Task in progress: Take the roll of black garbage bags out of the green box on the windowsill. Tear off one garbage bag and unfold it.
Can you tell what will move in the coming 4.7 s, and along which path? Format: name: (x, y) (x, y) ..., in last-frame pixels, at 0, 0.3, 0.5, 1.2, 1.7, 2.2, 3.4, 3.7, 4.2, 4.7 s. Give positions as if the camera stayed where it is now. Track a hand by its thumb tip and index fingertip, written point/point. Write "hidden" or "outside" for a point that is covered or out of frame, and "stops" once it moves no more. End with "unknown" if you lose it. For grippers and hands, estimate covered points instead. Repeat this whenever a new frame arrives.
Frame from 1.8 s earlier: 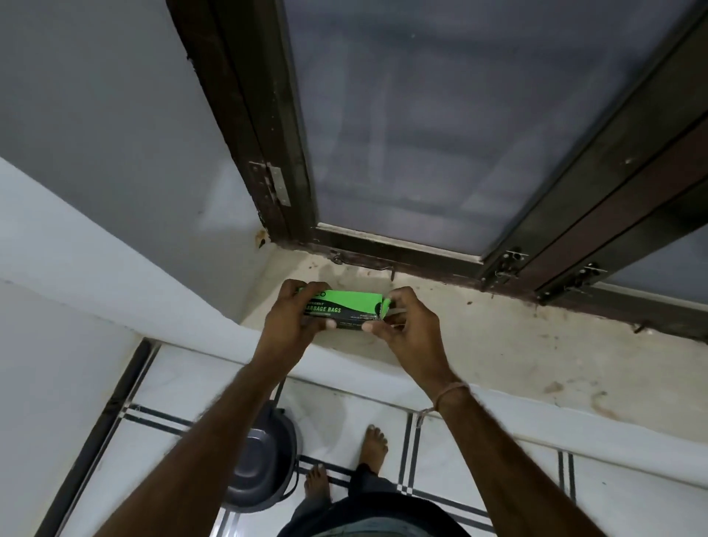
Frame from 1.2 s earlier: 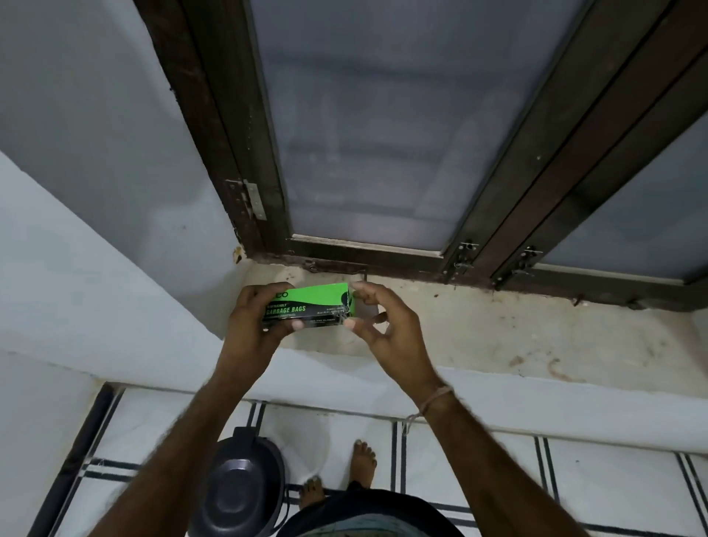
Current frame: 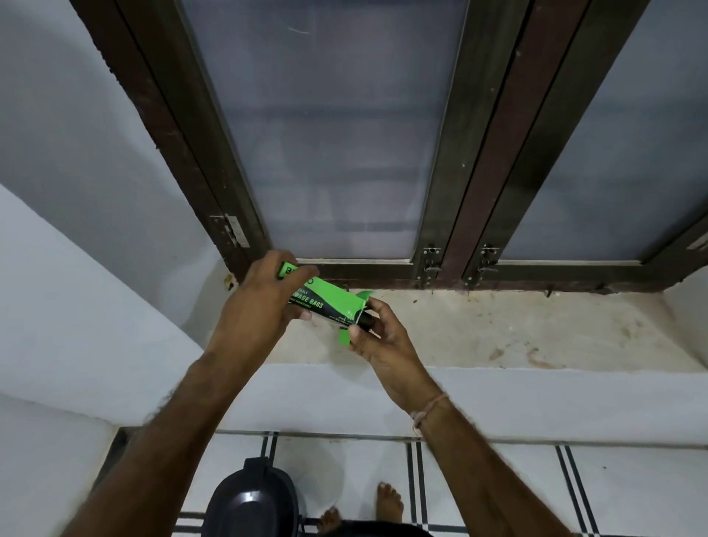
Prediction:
green garbage bag box: (321, 296) (298, 304) (300, 326) stops
roll of black garbage bags: (364, 320) (364, 310) (374, 309) (349, 323) (345, 344) (334, 347) (335, 352) (334, 355) (336, 352) (341, 350)
single black garbage bag: hidden hidden hidden hidden (373, 327) (366, 330) (369, 333) (369, 341) (374, 344) (375, 334)
left hand: (303, 313)/(312, 271) (286, 320)/(284, 286) (286, 345)/(287, 314) (343, 302)/(346, 295) (336, 304)/(357, 309) (325, 307)/(342, 309) (323, 315)/(345, 314) (325, 314)/(344, 317) (327, 314)/(351, 319) (329, 314)/(353, 314)
right hand: (348, 327)/(354, 300) (380, 314)/(377, 308) (395, 313)/(392, 310) (353, 301)/(355, 318) (388, 290)/(382, 288) (363, 298)/(368, 313) (374, 296)/(363, 302) (355, 306)/(353, 322) (349, 312)/(355, 329) (371, 301)/(359, 306)

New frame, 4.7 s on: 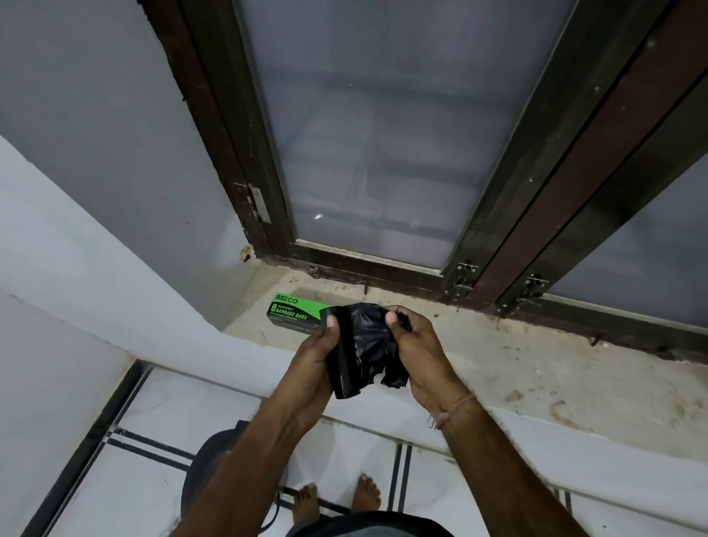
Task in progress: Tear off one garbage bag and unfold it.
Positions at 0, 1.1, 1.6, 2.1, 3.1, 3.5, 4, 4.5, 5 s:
green garbage bag box: (304, 314) (304, 314) (304, 314) (304, 314) (311, 308) (308, 313) (318, 321) (310, 329) (307, 337)
roll of black garbage bags: (341, 355) (331, 360) (306, 364) (326, 336) (383, 336) (371, 324) (350, 320) hidden hidden
single black garbage bag: (382, 347) (376, 365) (402, 363) (371, 399) (403, 394) (398, 385) (366, 378) (366, 381) (381, 393)
left hand: (336, 315)/(363, 319) (315, 317)/(339, 331) (291, 325)/(318, 329) (305, 322)/(303, 308) (322, 327)/(317, 295) (317, 330)/(316, 299) (321, 338)/(321, 304) (316, 347)/(318, 310) (314, 358)/(315, 319)
right hand: (385, 310)/(371, 311) (370, 314)/(376, 337) (402, 303)/(385, 346) (345, 335)/(337, 325) (403, 336)/(400, 332) (392, 321)/(390, 314) (362, 315)/(365, 313) (349, 331)/(352, 315) (356, 341)/(355, 320)

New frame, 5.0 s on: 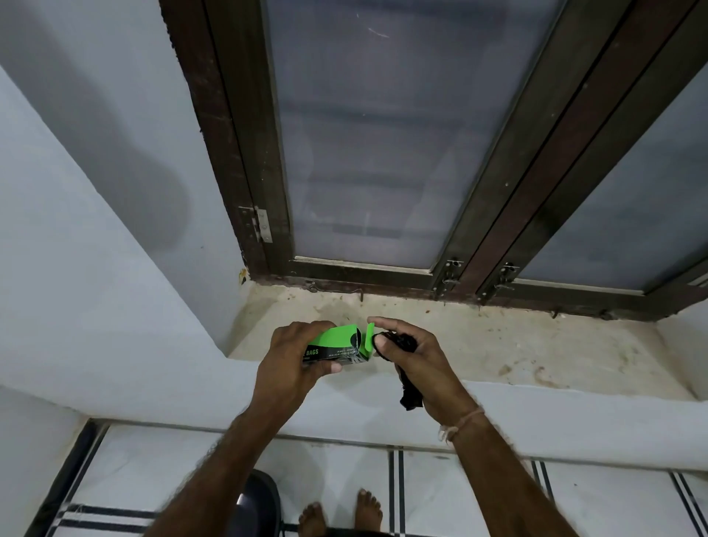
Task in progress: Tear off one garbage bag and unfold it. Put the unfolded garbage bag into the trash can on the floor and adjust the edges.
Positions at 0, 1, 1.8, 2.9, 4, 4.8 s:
green garbage bag box: (329, 343) (330, 338) (311, 327) stops
single black garbage bag: (408, 381) (394, 374) (349, 381) outside outside outside
left hand: (338, 362)/(332, 326) (337, 357)/(331, 324) (345, 353)/(339, 356) outside outside outside
right hand: (378, 338)/(372, 321) (362, 339)/(359, 322) (343, 324)/(314, 345) outside outside outside

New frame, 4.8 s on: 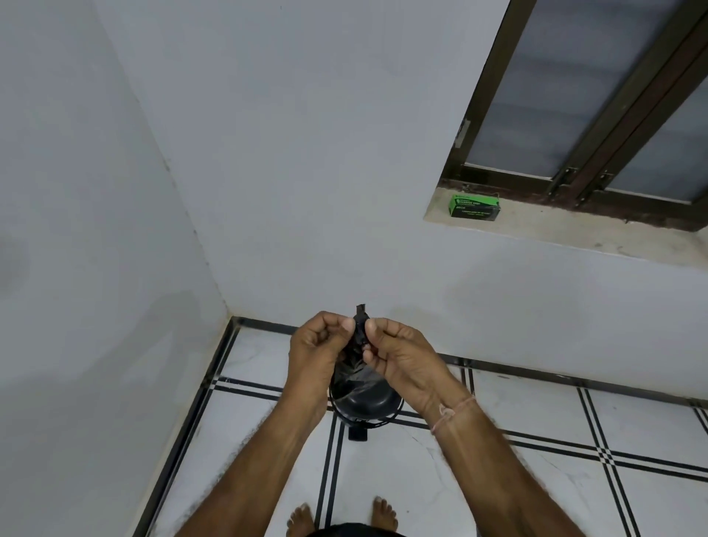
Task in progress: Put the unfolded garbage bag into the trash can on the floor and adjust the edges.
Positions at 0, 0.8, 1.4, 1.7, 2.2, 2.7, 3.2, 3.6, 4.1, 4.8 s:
single black garbage bag: (357, 360) (382, 368) (400, 342) (406, 347) (402, 335) (404, 344) (401, 350) (389, 346) (373, 364) (361, 347)
left hand: (352, 322)/(356, 327) (337, 335)/(343, 353) (398, 318)/(399, 325) (398, 319)/(404, 328) (360, 317)/(375, 323) (345, 326)/(371, 331) (353, 329)/(367, 340) (311, 339)/(328, 330) (329, 349)/(340, 340) (324, 327)/(327, 312)
right hand: (364, 324)/(357, 328) (418, 289)/(399, 313) (421, 281)/(425, 292) (400, 309)/(400, 321) (431, 310)/(419, 318) (446, 294)/(422, 302) (434, 301)/(422, 319) (454, 314)/(440, 310) (410, 359)/(413, 327) (382, 349)/(392, 311)

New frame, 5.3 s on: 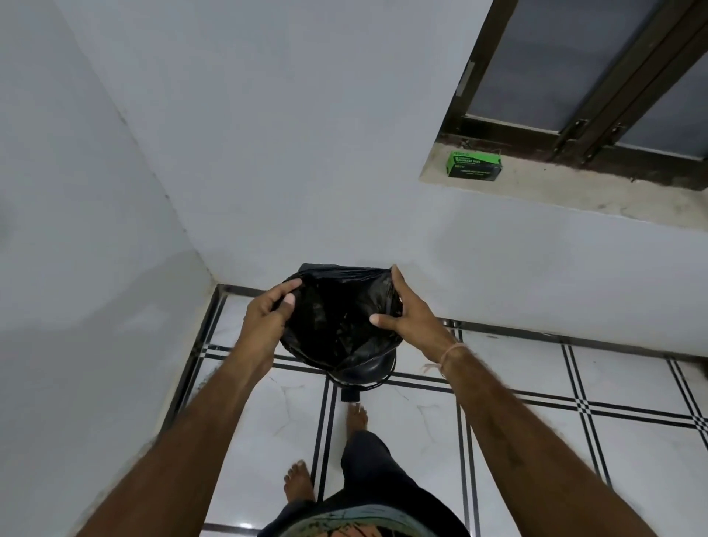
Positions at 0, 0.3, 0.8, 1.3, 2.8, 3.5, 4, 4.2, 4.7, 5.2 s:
single black garbage bag: (340, 317) (343, 297) (364, 317) (355, 340) (362, 344) (359, 342) (357, 334) stops
left hand: (294, 298)/(304, 283) (302, 283)/(304, 261) (331, 308)/(330, 289) (337, 334)/(333, 321) (342, 319)/(345, 325) (332, 318)/(337, 325) (333, 312)/(334, 319) (338, 305)/(336, 312) (334, 311)/(332, 317) (324, 330)/(325, 332)
right hand: (370, 320)/(393, 269) (368, 297)/(391, 251) (382, 311)/(402, 278) (364, 331)/(376, 314) (385, 319)/(388, 320) (377, 324)/(378, 332) (382, 311)/(383, 322) (384, 306)/(384, 316) (383, 317)/(385, 328) (394, 331)/(396, 337)

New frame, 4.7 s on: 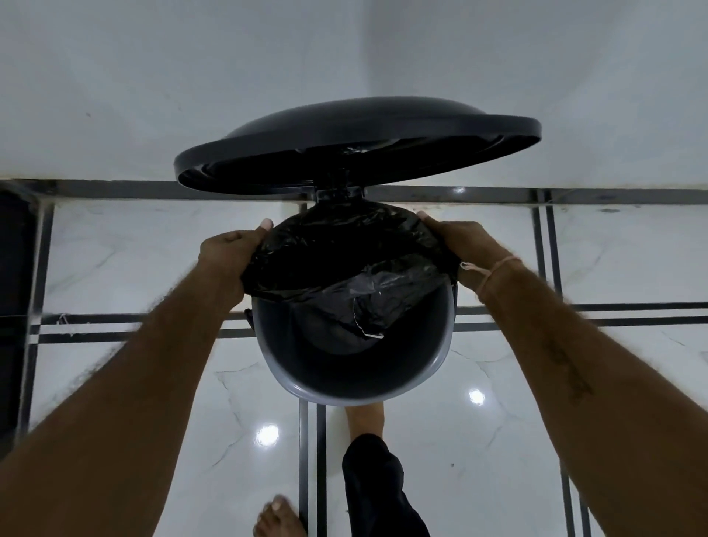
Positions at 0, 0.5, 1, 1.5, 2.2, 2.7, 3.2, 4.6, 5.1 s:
single black garbage bag: (350, 265) (353, 273) (351, 293) (352, 296) (351, 303) (352, 301) stops
left hand: (275, 219)/(272, 236) (252, 279)/(258, 281) (265, 335)/(262, 337) (267, 356)/(275, 364) (289, 384)/(293, 389) (307, 391)/(301, 386) (310, 384)/(302, 379) (256, 314)/(271, 324) (255, 268)/(265, 287)
right hand: (413, 215)/(417, 240) (449, 252)/(457, 270) (452, 307)/(452, 305) (450, 338)/(449, 343) (423, 374)/(409, 378) (437, 377)/(416, 379) (455, 358)/(428, 363) (466, 284)/(457, 306) (450, 251)/(438, 277)

